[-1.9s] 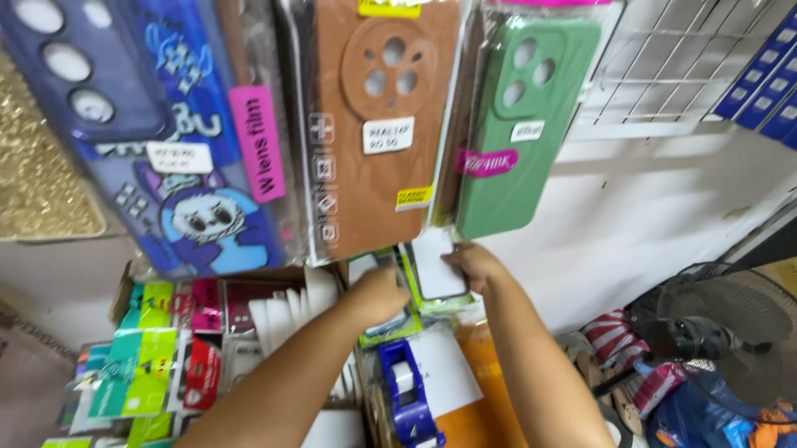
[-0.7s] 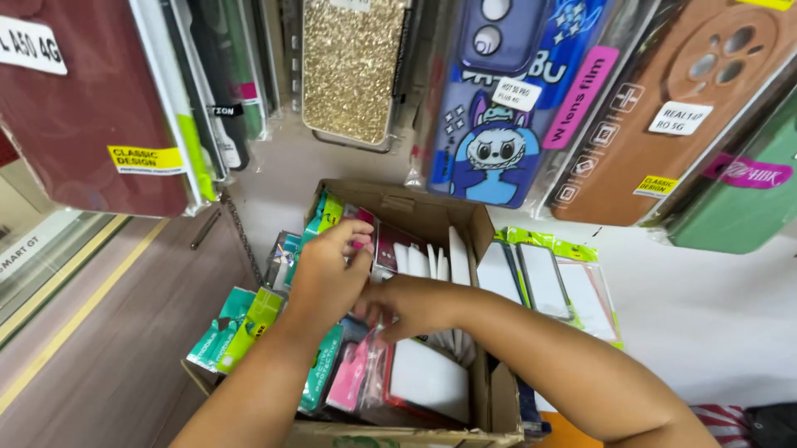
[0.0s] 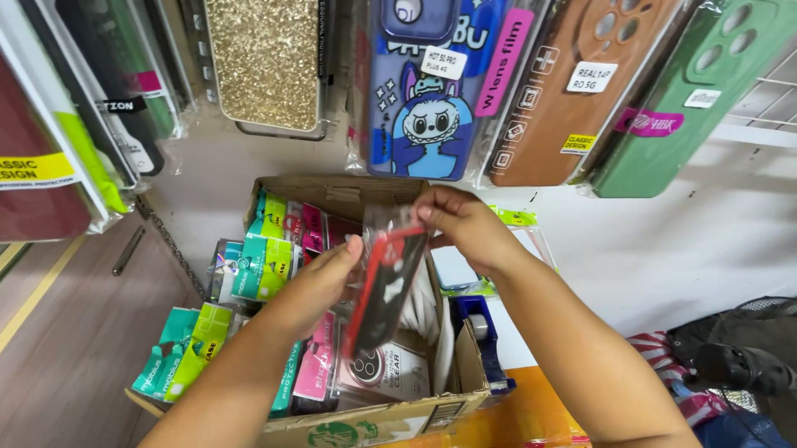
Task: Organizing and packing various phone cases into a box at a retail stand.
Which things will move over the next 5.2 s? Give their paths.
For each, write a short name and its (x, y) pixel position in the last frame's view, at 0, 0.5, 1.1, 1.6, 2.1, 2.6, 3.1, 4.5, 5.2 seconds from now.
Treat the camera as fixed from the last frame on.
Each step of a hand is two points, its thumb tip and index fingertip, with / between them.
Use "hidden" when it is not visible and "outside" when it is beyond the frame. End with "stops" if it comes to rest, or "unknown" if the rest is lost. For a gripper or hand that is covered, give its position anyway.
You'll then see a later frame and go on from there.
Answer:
red-edged black phone case: (385, 289) (357, 245) (351, 228) (355, 234) (340, 232) (372, 282) (377, 239) (353, 234) (363, 253)
clear plastic sleeve: (386, 276) (354, 242) (342, 220) (345, 225) (335, 229) (287, 208) (354, 268) (306, 207) (329, 191)
white foam insert: hidden hidden (352, 228) (355, 234) (340, 231) (373, 282) (378, 239) (479, 315) (451, 350)
left hand: (360, 244)/(385, 251) (334, 236)/(348, 218) (354, 239)/(360, 223) (362, 247)/(364, 230) (333, 231)/(336, 216) (286, 218)/(276, 210) (336, 225)/(361, 220) (336, 242)/(344, 218) (351, 243)/(343, 203)
right hand: (419, 215)/(415, 224) (367, 317)/(363, 250) (383, 288)/(410, 251) (410, 277)/(419, 265) (410, 275)/(413, 260) (432, 348)/(432, 334) (422, 316)/(418, 302) (474, 265)/(465, 250) (396, 250)/(399, 215)

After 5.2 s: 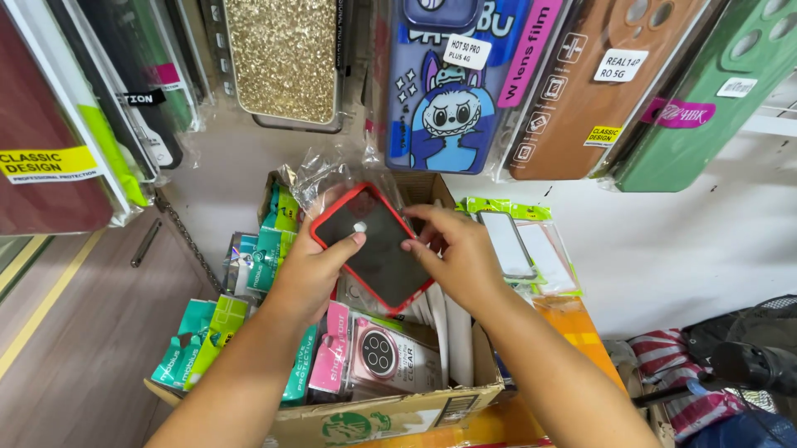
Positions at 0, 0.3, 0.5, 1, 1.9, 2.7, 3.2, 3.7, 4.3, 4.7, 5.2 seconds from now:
red-edged black phone case: (374, 248) (400, 254) (446, 239) (493, 250) (478, 239) stops
clear plastic sleeve: (339, 184) (350, 185) (425, 272) (473, 273) hidden hidden hidden hidden hidden hidden hidden
pink-edged clear phone case: (395, 356) (395, 356) (395, 356) (397, 356) (401, 357) (379, 235) (375, 236) (359, 230) (411, 298) (450, 259) (376, 233)
clear sleeve with pink header: (375, 355) (375, 355) (375, 355) (377, 355) (380, 357) (375, 220) (370, 221) (351, 222) (346, 233) (381, 244) (408, 309)
white foam insert: hidden hidden hidden hidden hidden (380, 236) (376, 237) (359, 231) (411, 298) (451, 259) (376, 233)
left hand: (361, 236)/(353, 196) (382, 222)/(383, 199) (422, 196)/(419, 183) (518, 208)/(507, 202) (363, 215)/(366, 202) (383, 232)/(392, 206) (379, 239)/(399, 202) (346, 215)/(383, 206) (332, 205)/(356, 207) (368, 214)/(381, 205) (382, 258)/(395, 225)
right hand: (406, 244)/(410, 209) (409, 224)/(411, 197) (462, 199)/(459, 194) (492, 227)/(497, 225) (376, 345)/(343, 319) (417, 230)/(420, 232) (407, 299)/(413, 284) (418, 301)/(412, 286) (474, 359)/(483, 345) (502, 319)/(511, 310) (403, 277)/(416, 229)

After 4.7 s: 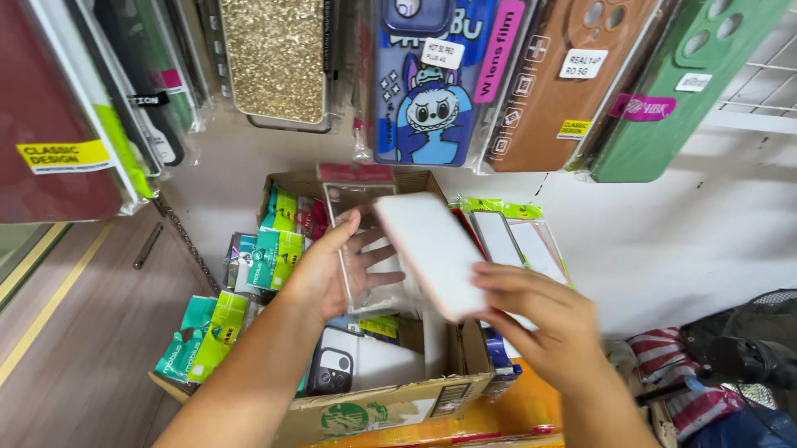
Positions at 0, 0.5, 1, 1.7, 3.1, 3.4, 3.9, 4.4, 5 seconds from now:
pink-edged clear phone case: (432, 255) (359, 231) (386, 249) (334, 233) (500, 228) (515, 250) (505, 259) (500, 239) (500, 239)
clear sleeve with pink header: (367, 243) (392, 306) (391, 246) (326, 222) (496, 231) (513, 253) (505, 251) (498, 233) (498, 233)
white foam insert: (432, 255) (359, 231) (389, 252) (449, 290) hidden hidden hidden hidden hidden
dark purple-edged phone case: (366, 362) (366, 362) (366, 362) (366, 362) hidden hidden hidden (384, 353) (373, 251)
clear sleeve with teal header: (352, 361) (352, 361) (352, 361) (352, 361) hidden hidden hidden (353, 352) (374, 242)
left hand: (353, 214)/(368, 205) (367, 256)/(381, 224) (380, 240)/(400, 238) (325, 223)/(328, 207) (460, 183)/(458, 179) (505, 214)/(487, 205) (508, 210)/(497, 209) (351, 213)/(351, 207) (356, 236)/(313, 195)
right hand: (483, 313)/(491, 303) (385, 273)/(396, 226) (391, 256)/(432, 197) (472, 261)/(470, 235) (513, 217)/(509, 200) (527, 239)/(532, 233) (513, 225)/(521, 217) (350, 355)/(309, 303) (374, 198)/(378, 177)

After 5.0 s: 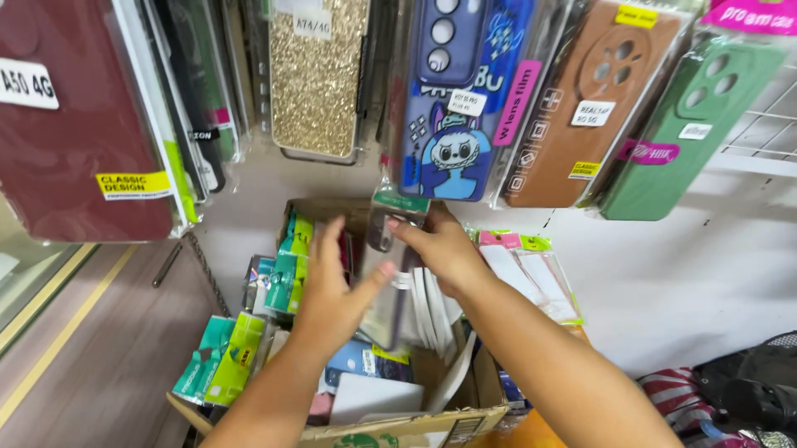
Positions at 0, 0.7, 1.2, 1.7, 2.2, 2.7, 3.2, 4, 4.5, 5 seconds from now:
dark purple-edged phone case: (391, 276) (383, 268) (388, 267) (376, 267) (375, 277) (369, 278) (419, 356) (398, 266) (398, 272) (386, 270)
clear sleeve with teal header: (392, 268) (377, 255) (382, 257) (372, 263) (367, 267) (361, 264) (334, 255) (386, 360) (388, 360) (377, 357)
white foam insert: hidden (381, 275) (386, 277) (375, 274) (372, 284) (366, 285) (417, 364) (392, 270) (396, 281) (397, 261)
left hand: (374, 261)/(335, 220) (378, 299)/(411, 243) (399, 286)/(415, 244) (373, 255)/(401, 247) (343, 240)/(387, 247) (334, 239)/(386, 248) (302, 224)/(337, 228) (377, 310)/(401, 278) (383, 284)/(403, 273) (361, 261)/(398, 263)
right hand: (392, 224)/(396, 204) (402, 333)/(417, 299) (407, 321)/(415, 318) (429, 356)/(434, 362) (412, 340)/(415, 317) (404, 348)/(405, 333) (496, 435)/(504, 421) (412, 342)/(416, 315) (405, 299)/(439, 231) (436, 263)/(457, 249)

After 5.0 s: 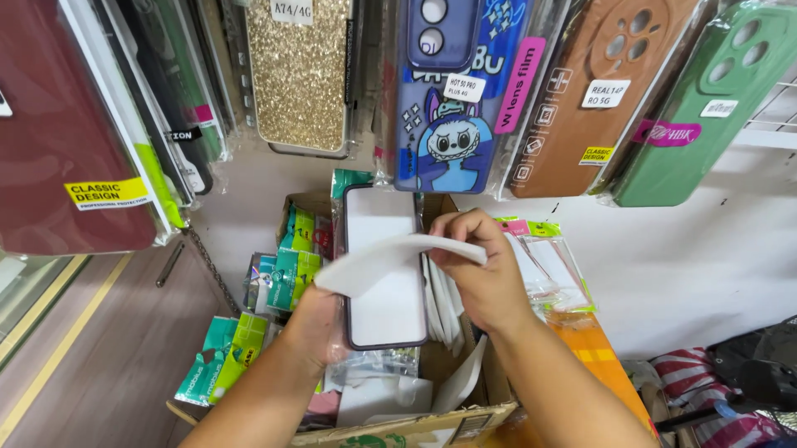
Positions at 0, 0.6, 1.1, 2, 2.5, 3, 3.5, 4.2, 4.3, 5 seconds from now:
dark purple-edged phone case: (384, 268) (351, 241) (328, 237) (364, 248) (519, 231) (524, 241) (524, 243) stops
clear sleeve with teal header: (377, 358) (345, 244) (323, 240) (362, 254) (520, 261) (525, 261) stops
white foam insert: (396, 255) (545, 317) (475, 327) (420, 369) (420, 369) (420, 369) (420, 369) hidden hidden hidden
blue phone case in green CASE package: hidden (361, 354) (361, 354) (361, 354) (361, 354) (361, 354) (361, 354) (374, 313) (372, 279) (398, 249)
left hand: (357, 259)/(396, 259) (338, 255)/(337, 227) (318, 252)/(309, 224) (343, 261)/(340, 230) (495, 224)/(490, 219) (550, 236)/(533, 231) (373, 232)/(378, 232) (318, 227)/(310, 208) (313, 219)/(288, 197) (383, 259)/(388, 242)
right hand: (435, 260)/(457, 245) (552, 272)/(550, 265) (469, 295)/(476, 285) (418, 253)/(415, 226) (523, 221)/(522, 197) (538, 256)/(543, 249) (454, 252)/(453, 245) (373, 292)/(388, 281) (409, 253)/(404, 241) (423, 292)/(416, 257)

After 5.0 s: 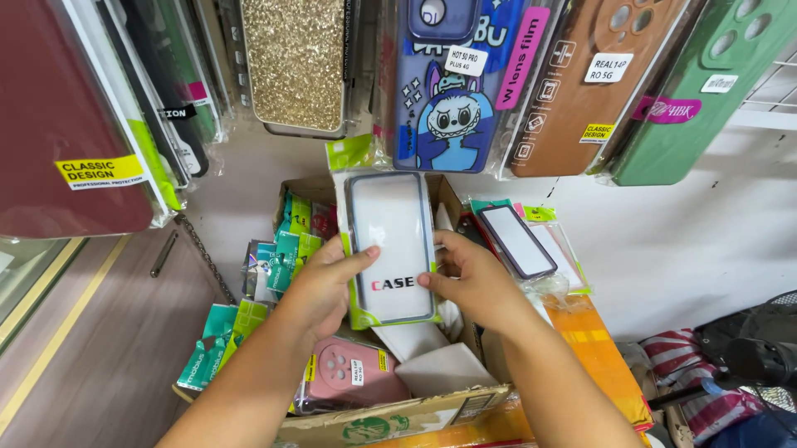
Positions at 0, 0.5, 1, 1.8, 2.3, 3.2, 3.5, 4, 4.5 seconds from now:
blue phone case in green CASE package: (387, 236) (406, 242) (413, 247) (385, 236) (407, 250) (394, 246) (388, 241) (390, 247) (379, 240)
left hand: (374, 249)/(379, 232) (395, 260)/(396, 237) (408, 286)/(404, 240) (391, 273)/(384, 219) (406, 281)/(396, 227) (399, 284)/(378, 241) (397, 278)/(370, 219) (396, 282)/(368, 222) (392, 281)/(364, 221)
right hand: (415, 282)/(407, 247) (412, 332)/(384, 312) (408, 344)/(400, 327) (402, 344)/(410, 330) (411, 318)/(434, 318) (419, 312)/(427, 305) (431, 299)/(443, 293) (416, 307)/(427, 296) (437, 289)/(444, 288)

